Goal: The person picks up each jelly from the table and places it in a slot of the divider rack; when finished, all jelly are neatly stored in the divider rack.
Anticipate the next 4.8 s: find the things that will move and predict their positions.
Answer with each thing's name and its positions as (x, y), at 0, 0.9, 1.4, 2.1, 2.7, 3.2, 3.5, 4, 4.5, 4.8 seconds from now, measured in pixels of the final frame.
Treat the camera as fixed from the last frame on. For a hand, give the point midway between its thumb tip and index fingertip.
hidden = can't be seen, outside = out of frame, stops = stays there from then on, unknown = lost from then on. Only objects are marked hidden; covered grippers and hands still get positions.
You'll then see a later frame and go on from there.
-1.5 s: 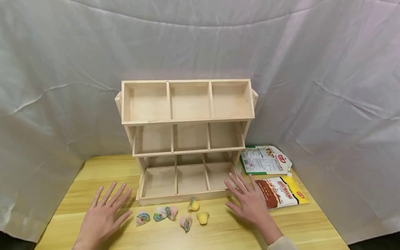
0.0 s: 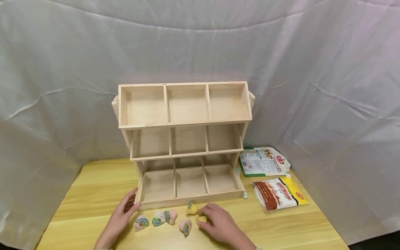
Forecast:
yellow jelly cup: (202, 220) (202, 219) (203, 217) (207, 196) (214, 181) (217, 178) (217, 177) (221, 176) (226, 172) (225, 172)
right hand: (198, 218) (198, 220) (200, 217) (205, 195) (215, 175) (218, 173) (218, 175) (219, 175) (223, 173) (222, 172)

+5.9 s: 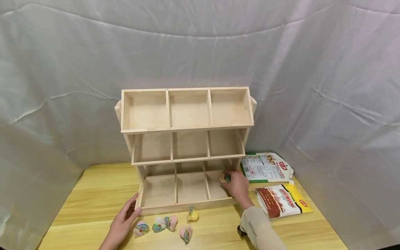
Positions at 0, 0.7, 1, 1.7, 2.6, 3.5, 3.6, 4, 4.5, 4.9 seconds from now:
yellow jelly cup: (193, 215) (193, 215) (193, 215) (193, 215) (193, 215) (193, 214) (194, 215) (193, 214) (193, 211) (196, 200)
right hand: (223, 179) (222, 179) (222, 179) (222, 178) (210, 185) (189, 214) (188, 215) (187, 216) (188, 212) (193, 199)

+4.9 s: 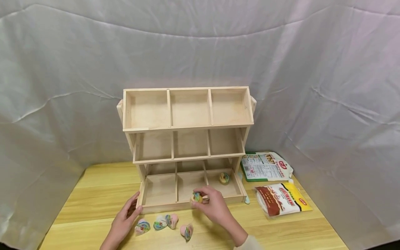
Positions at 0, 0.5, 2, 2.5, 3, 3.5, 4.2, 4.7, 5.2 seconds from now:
yellow jelly cup: (196, 199) (210, 184) (218, 187) (218, 188) stops
right hand: (194, 197) (209, 183) (215, 188) (215, 189) (216, 189) (216, 189) (213, 185) (187, 216) (184, 229)

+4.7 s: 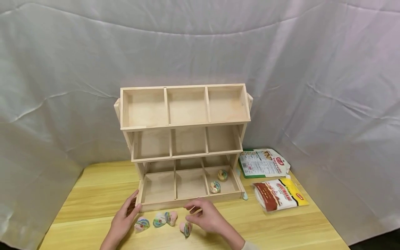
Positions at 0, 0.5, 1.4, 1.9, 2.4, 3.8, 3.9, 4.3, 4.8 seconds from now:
pink jelly cup: (186, 228) (185, 227) (181, 228) (181, 222) (185, 216) (184, 200) (184, 197) (186, 186) (190, 181)
right hand: (186, 213) (183, 225) (181, 228) (181, 219) (185, 213) (184, 199) (183, 196) (184, 181) (187, 180)

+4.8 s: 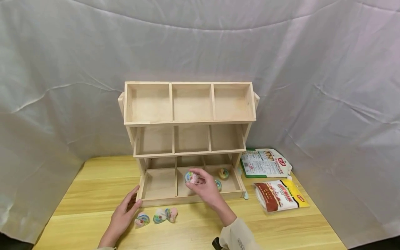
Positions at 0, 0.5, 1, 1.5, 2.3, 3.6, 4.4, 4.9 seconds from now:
pink jelly cup: (191, 178) (200, 177) (200, 182) stops
right hand: (188, 177) (198, 176) (199, 182) (197, 185) (197, 185) (198, 184) (198, 181) (183, 192)

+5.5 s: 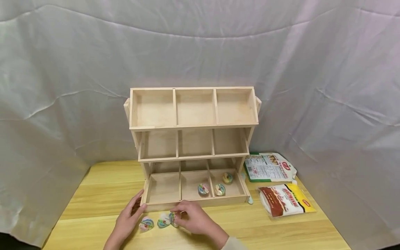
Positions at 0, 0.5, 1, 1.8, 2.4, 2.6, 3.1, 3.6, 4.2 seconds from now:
pink jelly cup: (174, 219) (175, 219) (176, 220) (182, 202) (187, 195) (187, 194) (190, 191) (190, 189) (189, 179)
right hand: (174, 217) (173, 218) (173, 218) (182, 200) (188, 193) (187, 194) (188, 192) (188, 190) (188, 180)

